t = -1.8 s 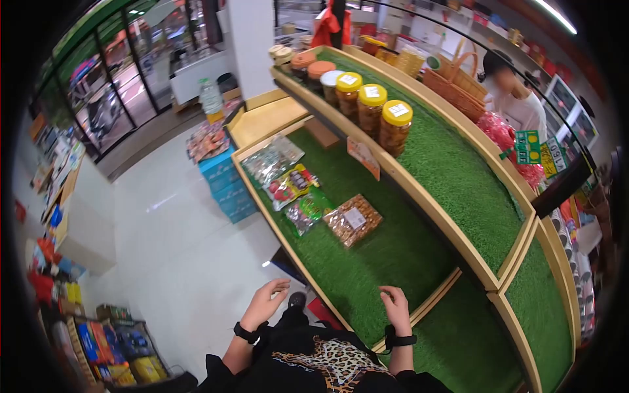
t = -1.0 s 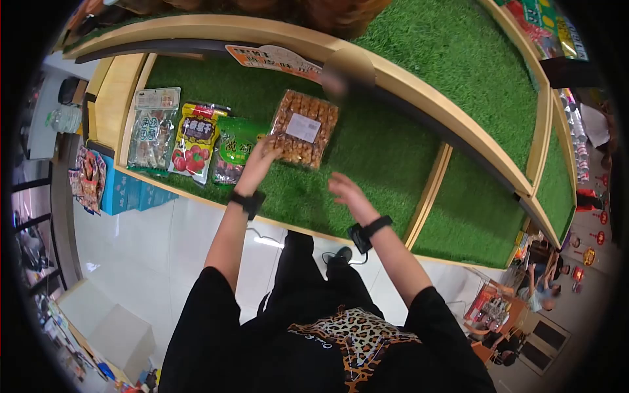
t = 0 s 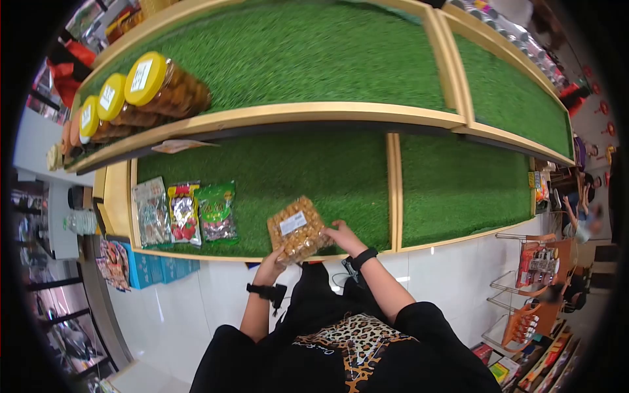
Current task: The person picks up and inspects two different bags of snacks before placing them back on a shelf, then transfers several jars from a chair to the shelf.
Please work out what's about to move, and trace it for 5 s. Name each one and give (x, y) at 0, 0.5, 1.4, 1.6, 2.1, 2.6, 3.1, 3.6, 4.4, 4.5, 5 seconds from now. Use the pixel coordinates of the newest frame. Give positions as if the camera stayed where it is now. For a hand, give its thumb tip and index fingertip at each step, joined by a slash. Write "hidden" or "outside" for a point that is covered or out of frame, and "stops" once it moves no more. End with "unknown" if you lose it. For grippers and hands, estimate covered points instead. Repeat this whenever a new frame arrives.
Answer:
clear pack of golden pastries with white label: (297, 229) (446, 247) (530, 288) (543, 277) (549, 262) (564, 270) (564, 258) (575, 230) (570, 189) (569, 185) (557, 158)
left hand: (281, 248)/(288, 245) (437, 282)/(426, 261) (533, 289)/(533, 272) (547, 275)/(546, 260) (553, 264)/(550, 249) (562, 277)/(562, 260) (568, 264)/(567, 249) (578, 234)/(576, 220) (577, 202)/(572, 188) (576, 196)/(569, 184) (568, 171)/(563, 161)
right hand: (323, 229)/(332, 224) (469, 282)/(457, 275) (524, 315)/(524, 311) (539, 302)/(537, 299) (548, 286)/(546, 282) (568, 291)/(563, 287) (564, 278)/(562, 275) (578, 248)/(575, 246) (577, 204)/(574, 201) (576, 198)/(574, 195) (562, 169)/(558, 167)

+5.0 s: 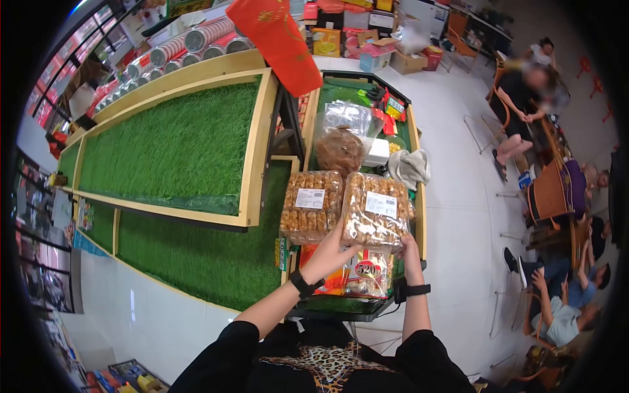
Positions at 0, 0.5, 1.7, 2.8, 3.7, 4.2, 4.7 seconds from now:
left hand: (360, 247)/(346, 218) (317, 293)/(314, 277) (166, 388)/(164, 382) (105, 327)/(106, 324) (87, 329)/(87, 326) (77, 312)/(78, 311) (67, 288)/(68, 287)
right hand: (403, 237)/(396, 233) (392, 235)/(396, 235) (168, 357)/(168, 350) (110, 311)/(112, 308) (85, 306)/(86, 303) (76, 291)/(77, 289) (68, 274)/(69, 272)

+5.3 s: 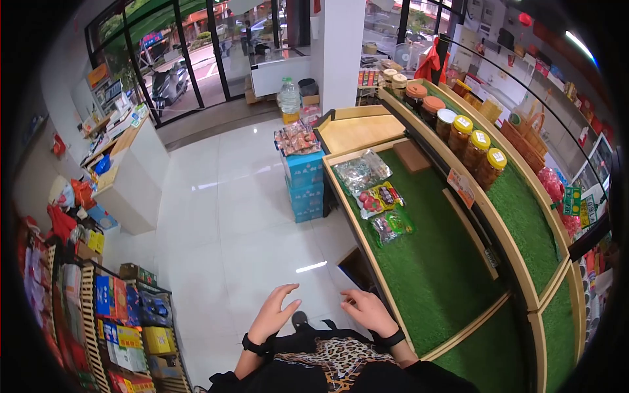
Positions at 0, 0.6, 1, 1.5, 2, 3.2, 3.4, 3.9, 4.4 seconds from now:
clear snack bag with green and white label: (363, 171) (363, 171) (363, 171) (363, 171) (363, 171) (362, 171) (364, 169) (376, 159) (394, 211)
left hand: (300, 302)/(297, 287) (285, 265)/(286, 254) (330, 225)/(331, 217) (365, 212)/(367, 206) (368, 174)/(371, 172) (345, 164)/(344, 164) (346, 162)/(345, 164) (356, 150)/(357, 151) (374, 189)/(375, 192)
right hand: (343, 305)/(345, 295) (323, 267)/(327, 261) (372, 233)/(375, 229) (401, 231)/(403, 231) (388, 194)/(391, 195) (366, 182)/(364, 190) (366, 179)/(364, 185) (377, 175)/(378, 180) (383, 232)/(381, 232)

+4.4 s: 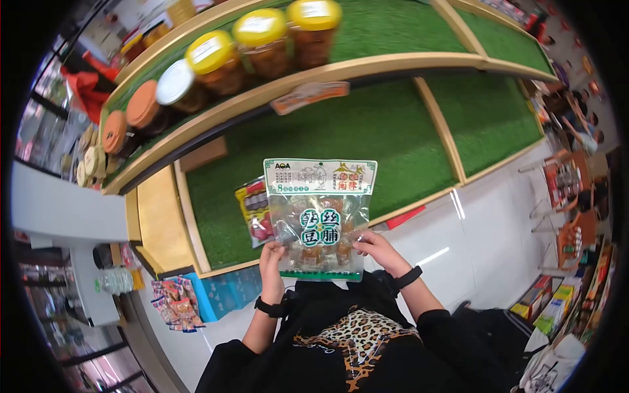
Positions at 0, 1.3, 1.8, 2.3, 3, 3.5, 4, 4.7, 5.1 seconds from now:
clear snack bag with green and white label: (319, 221) (526, 225) (525, 216) (557, 217) (561, 215) (574, 183) (571, 167) (579, 166) (577, 157)
left hand: (280, 248)/(281, 245) (506, 205)/(503, 211) (511, 196)/(509, 202) (549, 204)/(546, 204) (555, 204)/(553, 204) (568, 172)/(566, 172) (568, 159)/(565, 158) (578, 163)/(575, 160) (576, 153)/(573, 150)
right hand: (354, 245)/(350, 244) (527, 263)/(523, 259) (528, 250)/(523, 249) (559, 245)/(556, 243) (560, 245)/(561, 238) (577, 208)/(577, 204) (576, 189)/(575, 186) (583, 187)/(583, 181) (582, 175)/(581, 170)

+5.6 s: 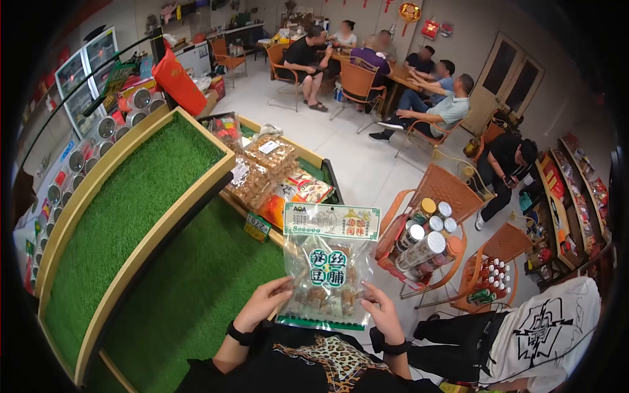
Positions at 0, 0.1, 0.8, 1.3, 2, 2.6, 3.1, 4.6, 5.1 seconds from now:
clear snack bag with green and white label: (328, 266) (322, 258) (316, 206) (299, 190) (294, 198) (294, 198) hidden hidden hidden
left hand: (291, 294)/(292, 279) (287, 284)/(288, 269) (301, 199)/(301, 207) (293, 201)/(287, 201) (275, 318)/(266, 319) outside outside unknown
right hand: (361, 303)/(363, 283) (354, 291)/(356, 273) (339, 220)/(334, 221) (309, 208)/(304, 211) (295, 248)/(296, 252) outside outside unknown

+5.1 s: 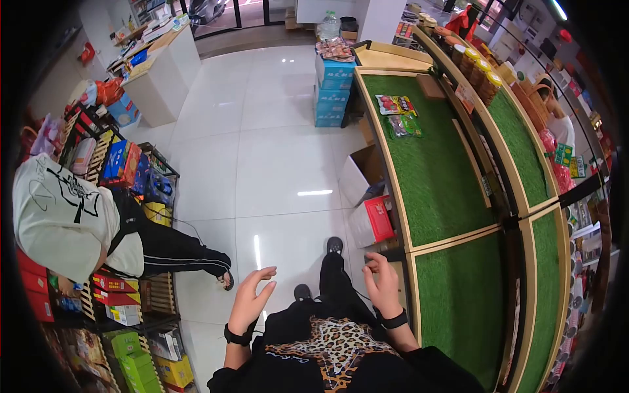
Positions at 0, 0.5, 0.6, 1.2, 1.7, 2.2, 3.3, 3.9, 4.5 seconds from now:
left hand: (274, 284)/(274, 270) (296, 183)/(295, 171) (306, 167)/(304, 156) (333, 118)/(333, 112) (303, 67)/(307, 64) (308, 62)/(311, 61) (387, 63)/(391, 65) (385, 89)/(382, 96) (386, 97)/(381, 101)
right hand: (367, 269)/(370, 257) (382, 168)/(384, 156) (388, 155)/(390, 144) (388, 132)/(391, 125) (368, 83)/(372, 77) (371, 77)/(375, 72) (411, 93)/(415, 94) (387, 110)/(388, 117) (390, 105)/(390, 117)

